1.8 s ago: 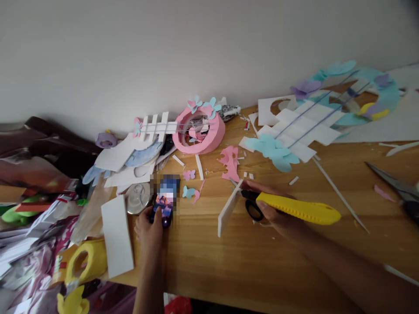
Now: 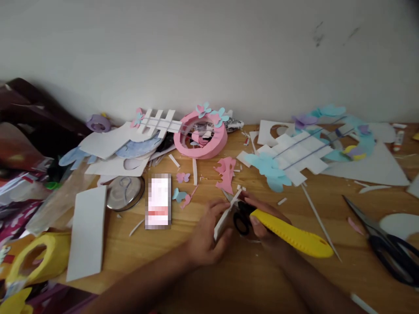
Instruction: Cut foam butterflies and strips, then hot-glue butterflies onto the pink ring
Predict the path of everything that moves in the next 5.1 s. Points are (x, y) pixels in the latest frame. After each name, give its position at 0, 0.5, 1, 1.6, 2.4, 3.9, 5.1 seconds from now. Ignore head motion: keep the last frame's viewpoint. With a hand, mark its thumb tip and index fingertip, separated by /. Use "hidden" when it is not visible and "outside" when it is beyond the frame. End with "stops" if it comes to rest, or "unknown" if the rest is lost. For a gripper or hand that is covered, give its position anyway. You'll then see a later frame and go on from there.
yellow utility knife: (283, 229) (276, 226) (261, 230) (246, 201) (251, 227) (253, 219) (253, 213)
small white foam rectangle: (227, 214) (221, 210) (218, 201) (202, 192) (226, 224) stops
left hand: (229, 234)/(229, 204) (218, 223)/(224, 201) (216, 206)/(220, 199) (199, 200)/(202, 188) (217, 237)/(232, 229) (219, 238)/(231, 222) (221, 235)/(233, 219)
right hand: (250, 213)/(244, 198) (244, 212)/(240, 196) (233, 223)/(239, 193) (249, 209)/(258, 200) (238, 232)/(257, 196) (247, 221)/(249, 200) (247, 215)/(246, 202)

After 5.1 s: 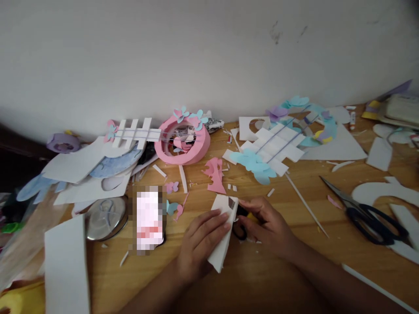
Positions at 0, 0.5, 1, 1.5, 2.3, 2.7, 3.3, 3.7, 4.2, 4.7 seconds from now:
yellow utility knife: (247, 215) (247, 216) (249, 216) (248, 218) (250, 219) (247, 216) (248, 217) (247, 214) (235, 204) (234, 202)
small white foam rectangle: (222, 230) (222, 231) (223, 232) (222, 231) (224, 230) (221, 226) (219, 225) (219, 219) (200, 207) (201, 204)
left hand: (220, 246)/(229, 226) (221, 247)/(227, 227) (222, 248)/(229, 227) (218, 246)/(228, 227) (222, 249)/(231, 227) (222, 239)/(230, 221) (221, 238)/(230, 222) (214, 229)/(224, 212) (199, 211)/(203, 201) (194, 203)/(198, 200)
right hand: (242, 217)/(239, 204) (241, 219)/(241, 203) (241, 219)/(241, 209) (242, 219)/(243, 203) (244, 221)/(238, 207) (242, 218)/(233, 207) (242, 219)/(233, 207) (239, 216)/(238, 199) (237, 212)/(237, 196) (236, 211)/(236, 204)

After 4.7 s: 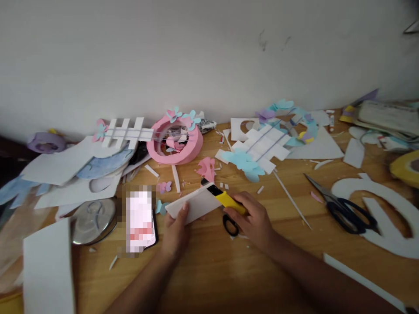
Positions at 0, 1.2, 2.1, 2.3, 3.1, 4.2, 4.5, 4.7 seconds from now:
yellow utility knife: (226, 200) (225, 207) (219, 221) stops
small white foam rectangle: (194, 203) (195, 201) (190, 194) stops
left hand: (187, 201)/(191, 199) (194, 211)/(198, 197) (192, 202)/(196, 198) (193, 203)/(197, 199) (194, 203)/(197, 204) (190, 209)/(194, 221) stops
right hand: (228, 208)/(228, 202) (231, 217)/(227, 199) (228, 223)/(214, 210) (228, 226)/(213, 214) (227, 223)/(213, 212) (228, 222)/(213, 214) (228, 224)/(213, 213) (227, 226)/(211, 213)

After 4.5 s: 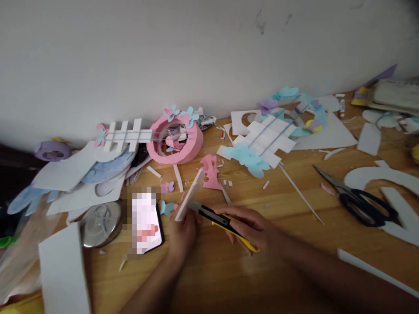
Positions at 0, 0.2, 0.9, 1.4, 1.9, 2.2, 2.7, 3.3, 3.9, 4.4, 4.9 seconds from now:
yellow utility knife: (224, 224) (223, 223) (221, 233) (219, 232) (224, 226) (232, 210) (218, 238) (217, 245) (231, 230) (226, 234) (228, 244)
small white foam rectangle: (190, 194) (190, 195) (192, 196) (191, 194) (191, 196) (195, 198) (201, 198) (201, 200) (210, 192) (211, 195) (210, 206)
left hand: (192, 209)/(196, 220) (191, 209)/(196, 218) (195, 205)/(195, 212) (197, 206)/(195, 218) (192, 206)/(196, 214) (195, 206)/(200, 209) (200, 210)/(206, 214) (204, 212)/(209, 207) (197, 211)/(199, 198) (189, 219)/(203, 199) (211, 250)/(209, 209)
right hand: (232, 223)/(215, 212) (231, 226)/(214, 212) (226, 238)/(209, 220) (227, 232)/(214, 210) (231, 222)/(217, 206) (237, 206)/(225, 190) (224, 231)/(210, 212) (223, 246)/(209, 223) (239, 233)/(222, 210) (233, 235)/(213, 219) (230, 248)/(215, 225)

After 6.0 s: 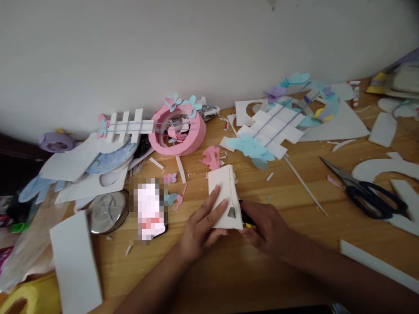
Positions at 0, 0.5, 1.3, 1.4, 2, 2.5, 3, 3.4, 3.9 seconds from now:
yellow utility knife: (246, 221) (248, 223) (247, 221) (247, 221) (251, 206) (238, 208) (242, 206) stops
small white foam rectangle: (225, 198) (226, 200) (224, 198) (223, 198) (205, 186) (216, 191) (217, 192) (220, 192) (216, 190)
left hand: (228, 236)/(226, 201) (229, 239)/(228, 204) (227, 236)/(226, 202) (228, 237)/(226, 202) (209, 211)/(207, 187) (222, 223)/(219, 194) (224, 228)/(220, 196) (227, 226)/(224, 194) (222, 219)/(220, 192)
right hand: (241, 232)/(240, 223) (240, 231)/(242, 228) (239, 229)/(241, 229) (239, 226)/(241, 230) (245, 211)/(238, 203) (232, 228)/(233, 202) (235, 225)/(241, 206) (236, 216)/(241, 208) (233, 211)/(241, 209)

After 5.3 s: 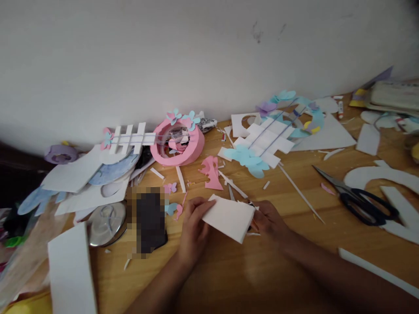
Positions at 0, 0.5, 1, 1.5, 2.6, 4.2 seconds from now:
yellow utility knife: (255, 218) (247, 208) (235, 221) (231, 217) (231, 216) (229, 233)
small white foam rectangle: (228, 217) (195, 192) (195, 195) (200, 195) (203, 196) hidden
left hand: (207, 214)/(215, 201) (200, 203)/(201, 198) (198, 202)/(198, 199) (206, 210)/(207, 204) (209, 212)/(211, 208) unknown
right hand: (247, 211)/(253, 227) (245, 204)/(239, 210) (235, 230)/(227, 209) (229, 225)/(224, 206) (230, 223)/(221, 204) (230, 240)/(222, 221)

